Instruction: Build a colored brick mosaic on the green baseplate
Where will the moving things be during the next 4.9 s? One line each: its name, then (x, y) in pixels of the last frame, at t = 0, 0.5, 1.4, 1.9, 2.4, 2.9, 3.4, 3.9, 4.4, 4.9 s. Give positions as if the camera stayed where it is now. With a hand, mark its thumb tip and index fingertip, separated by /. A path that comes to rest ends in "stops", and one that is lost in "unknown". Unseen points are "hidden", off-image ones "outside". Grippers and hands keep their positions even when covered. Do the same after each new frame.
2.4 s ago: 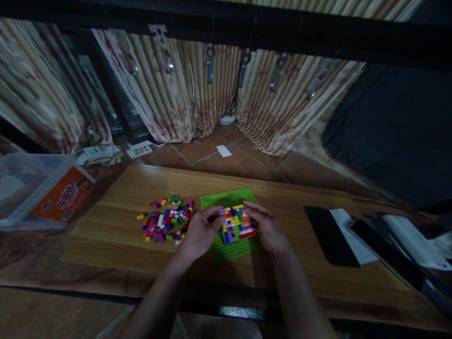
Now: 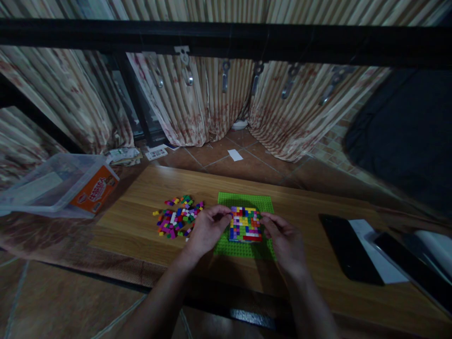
small light purple brick: hidden hidden hidden hidden hidden hidden hidden hidden (235, 217) (246, 223)
small black brick: hidden hidden hidden hidden hidden hidden hidden (203, 209) (219, 215) (242, 223)
left hand: (233, 216)/(234, 217) (231, 216)/(234, 217) (235, 217)/(232, 217) (234, 217)/(232, 216) (193, 208)/(200, 206) (189, 212)/(195, 211) (198, 217)/(199, 215) (205, 212)/(205, 212) (235, 220)/(235, 214) (246, 227)/(246, 222)
right hand: (263, 217)/(260, 215) (263, 217)/(259, 215) (261, 217)/(258, 214) (253, 224)/(256, 216) (253, 224)/(256, 217) (253, 224)/(256, 216) (254, 224)/(256, 217) (256, 223)/(255, 216) (251, 224)/(249, 218) (247, 226)/(243, 226)

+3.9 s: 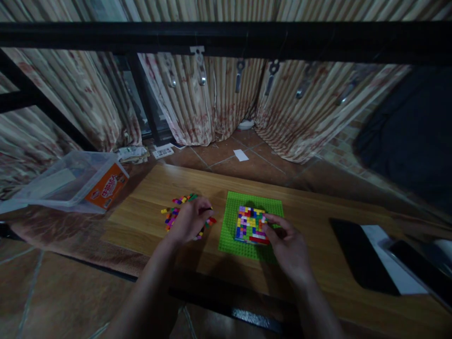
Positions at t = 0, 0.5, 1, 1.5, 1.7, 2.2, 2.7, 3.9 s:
small light purple brick: hidden (245, 218) (256, 224) (252, 219) (248, 216) (244, 217) (243, 218) hidden
small black brick: (211, 208) (228, 214) (251, 224) (233, 215) (236, 217) (237, 220) (237, 221) (245, 216)
left hand: (213, 212)/(213, 211) (245, 220)/(244, 214) (256, 228)/(255, 223) (231, 218)/(236, 211) (235, 221)/(240, 214) (237, 224)/(244, 216) (236, 225)/(246, 217) (242, 219)/(243, 212)
right hand: (264, 225)/(264, 217) (260, 225)/(259, 219) (257, 227)/(252, 226) (258, 221)/(252, 218) (251, 219)/(246, 216) (248, 217)/(245, 217) (249, 217)/(243, 219) (256, 223)/(250, 217)

